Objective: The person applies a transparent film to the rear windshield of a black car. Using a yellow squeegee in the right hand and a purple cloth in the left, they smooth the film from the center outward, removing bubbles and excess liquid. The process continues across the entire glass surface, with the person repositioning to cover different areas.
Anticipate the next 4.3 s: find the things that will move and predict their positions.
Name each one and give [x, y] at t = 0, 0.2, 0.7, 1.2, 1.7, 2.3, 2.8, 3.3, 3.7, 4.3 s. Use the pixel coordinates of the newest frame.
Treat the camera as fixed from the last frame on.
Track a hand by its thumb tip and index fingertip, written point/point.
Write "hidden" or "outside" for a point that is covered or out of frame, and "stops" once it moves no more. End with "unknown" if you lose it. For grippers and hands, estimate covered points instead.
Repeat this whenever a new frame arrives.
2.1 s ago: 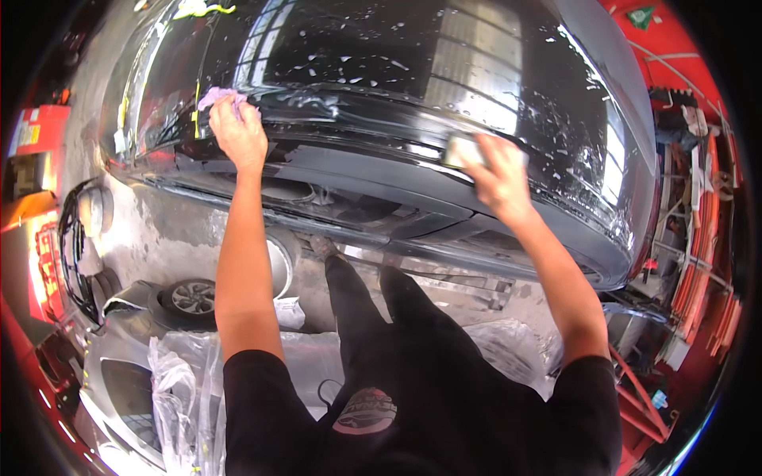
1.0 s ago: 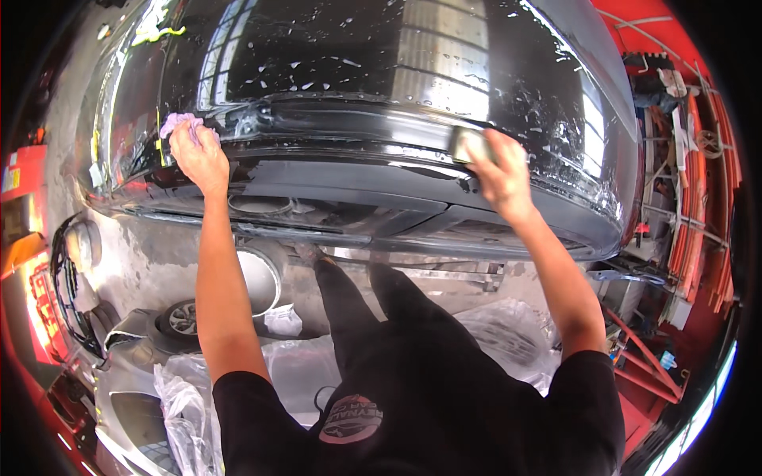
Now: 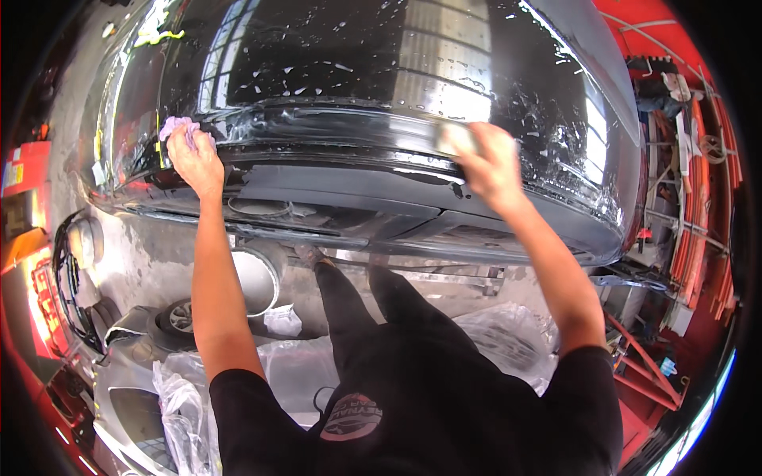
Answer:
yellow-green squeegee block: [462, 139] [445, 134] [453, 149] [375, 133] [405, 112] [365, 108] [404, 124] [420, 137] [408, 137] [387, 128]
right hand: [458, 157]/[445, 135] [440, 154]/[427, 127] [454, 169]/[435, 144] [387, 157]/[358, 127] [408, 138]/[390, 105] [368, 130]/[337, 103] [409, 147]/[383, 117] [436, 169]/[411, 135] [431, 167]/[405, 134] [403, 147]/[370, 126]

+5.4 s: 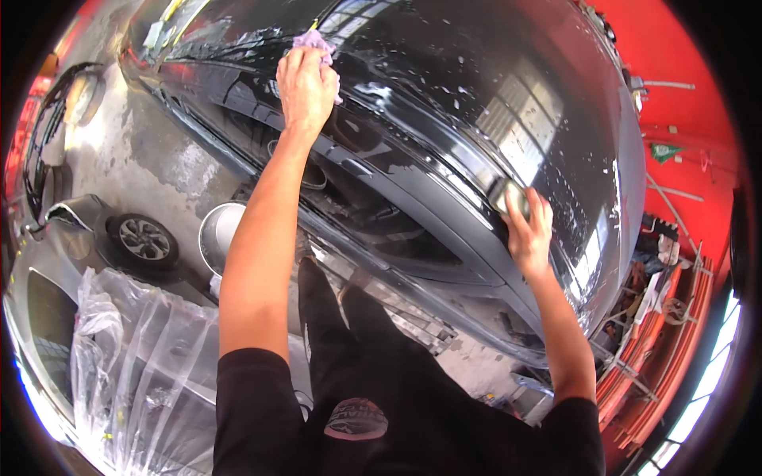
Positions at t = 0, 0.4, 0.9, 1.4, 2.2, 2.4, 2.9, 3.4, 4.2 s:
purple cloth: [314, 46] [302, 43] [283, 47] [285, 45] [287, 45] [291, 43] [292, 41] [286, 41] [273, 44]
yellow-green squeegee block: [511, 199] [432, 123] [425, 117] [451, 143] [361, 84] [484, 173] [427, 114] [356, 55] [333, 60]
left hand: [323, 68]/[324, 53] [313, 59]/[312, 44] [284, 53]/[275, 40] [290, 54]/[279, 40] [291, 52]/[285, 39] [297, 53]/[289, 41] [296, 50]/[293, 40] [292, 51]/[287, 41] [280, 52]/[268, 37]
right hand: [507, 217]/[504, 191] [439, 144]/[416, 114] [431, 136]/[413, 111] [456, 162]/[437, 138] [368, 106]/[343, 78] [480, 189]/[472, 162] [427, 133]/[408, 104] [362, 74]/[342, 49] [342, 81]/[324, 59]

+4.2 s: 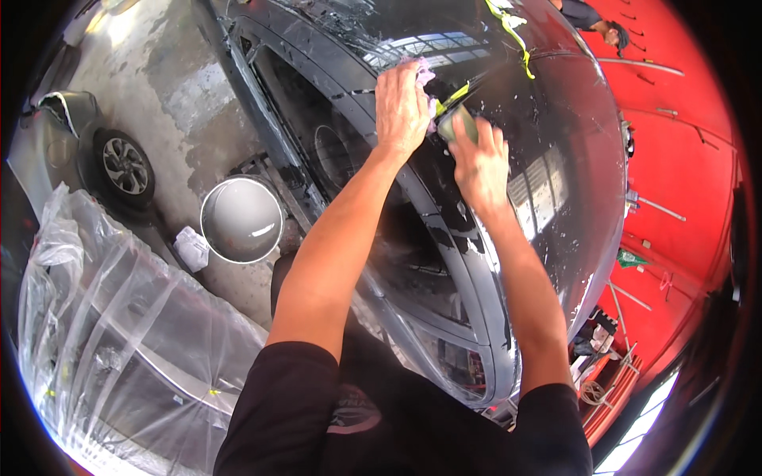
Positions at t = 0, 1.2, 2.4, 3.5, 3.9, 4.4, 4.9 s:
purple cloth: [420, 75] [425, 72] [422, 75] [429, 75] [428, 77] [435, 80] [429, 76]
yellow-green squeegee block: [461, 127] [497, 102] [468, 125] [471, 135] [467, 136] [465, 120] [472, 128]
left hand: [422, 87]/[421, 65] [431, 98]/[434, 78] [424, 90]/[424, 70] [424, 88]/[427, 69] [420, 85]/[422, 67] [426, 87]/[427, 67] [425, 89]/[428, 71]
right hand: [456, 149]/[456, 122] [488, 117]/[488, 92] [464, 138]/[461, 109] [470, 160]/[465, 132] [465, 156]/[460, 130] [463, 145]/[459, 116] [469, 156]/[466, 128]

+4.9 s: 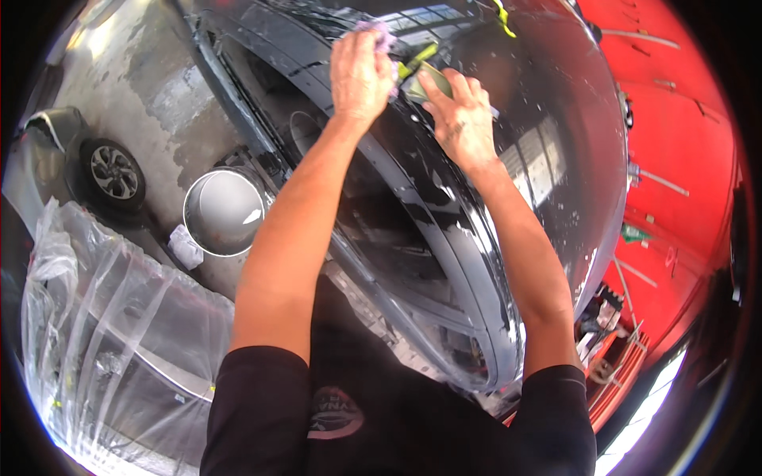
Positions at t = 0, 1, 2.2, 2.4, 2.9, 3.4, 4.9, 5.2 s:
purple cloth: [377, 38] [369, 33] [411, 80] [417, 79] [416, 77] [419, 77] [405, 78] [400, 78]
yellow-green squeegee block: [433, 87] [480, 158] [503, 261] [502, 260] [494, 233] [491, 205] [526, 308] [510, 268]
left hand: [375, 53]/[374, 34] [367, 41]/[374, 27] [423, 94]/[425, 82] [428, 96]/[431, 84] [428, 99]/[435, 83] [430, 101]/[437, 86] [405, 91]/[410, 71] [403, 84]/[411, 65]
right hand: [435, 117]/[426, 87] [471, 185]/[483, 157] [492, 272]/[502, 252] [493, 270]/[503, 249] [488, 248]/[493, 226] [482, 223]/[492, 199] [514, 304]/[528, 298] [497, 278]/[516, 268]

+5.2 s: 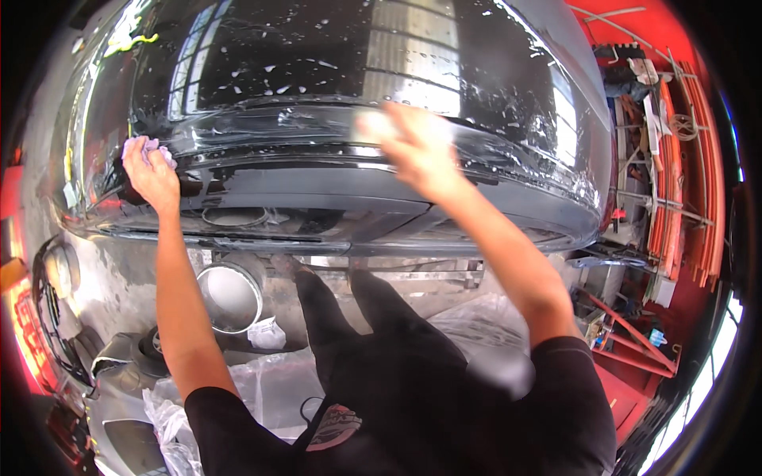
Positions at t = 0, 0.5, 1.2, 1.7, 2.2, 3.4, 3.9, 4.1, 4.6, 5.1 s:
purple cloth: [146, 149] [142, 150] [137, 148] [128, 152] [133, 144] [134, 144] [134, 147] [133, 153] [133, 147] [135, 144]
yellow-green squeegee block: [385, 126] [418, 131] [284, 121] [209, 137] [176, 114] [155, 94] [159, 94] [190, 106] [169, 88] [156, 93]
left hand: [151, 149]/[144, 136] [151, 149]/[143, 136] [150, 151]/[145, 137] [129, 161]/[123, 155] [138, 154]/[130, 149] [137, 154]/[128, 149] [137, 157]/[129, 151] [135, 161]/[128, 156] [139, 156]/[130, 151] [139, 154]/[130, 148]
right hand: [395, 148]/[380, 121] [432, 156]/[408, 130] [299, 135]/[259, 118] [227, 143]/[188, 135] [194, 125]/[168, 118] [174, 101]/[150, 100] [178, 102]/[152, 100] [199, 113]/[169, 110] [183, 92]/[158, 89] [171, 102]/[149, 98]

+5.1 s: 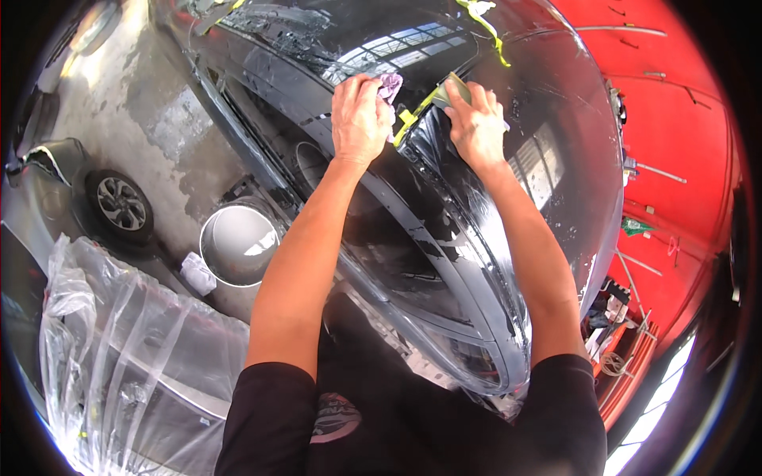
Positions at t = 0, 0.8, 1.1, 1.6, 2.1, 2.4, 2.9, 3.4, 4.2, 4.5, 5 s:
purple cloth: [388, 89] [384, 89] [371, 87] [371, 86] [371, 87] [378, 87] [378, 88] [371, 83] [534, 260] [514, 219] [415, 91]
yellow-green squeegee block: [456, 95] [459, 99] [511, 204] [506, 195] [507, 200] [444, 98] [451, 94] [502, 282] [490, 342] [483, 341] [467, 345]
left hand: [378, 99]/[378, 82] [373, 98]/[375, 83] [359, 94]/[362, 79] [359, 95]/[362, 79] [359, 95]/[362, 79] [366, 93]/[368, 78] [363, 94]/[365, 79] [362, 93]/[366, 70] [517, 296]/[531, 282] [494, 246]/[506, 227] [418, 140]/[426, 116]
right hand: [452, 116]/[449, 89] [456, 121]/[451, 94] [497, 214]/[500, 190] [494, 199]/[492, 176] [496, 206]/[497, 185] [446, 122]/[439, 97] [447, 118]/[440, 93] [493, 298]/[506, 278] [481, 351]/[495, 336] [474, 349]/[488, 334] [460, 353]/[478, 337]

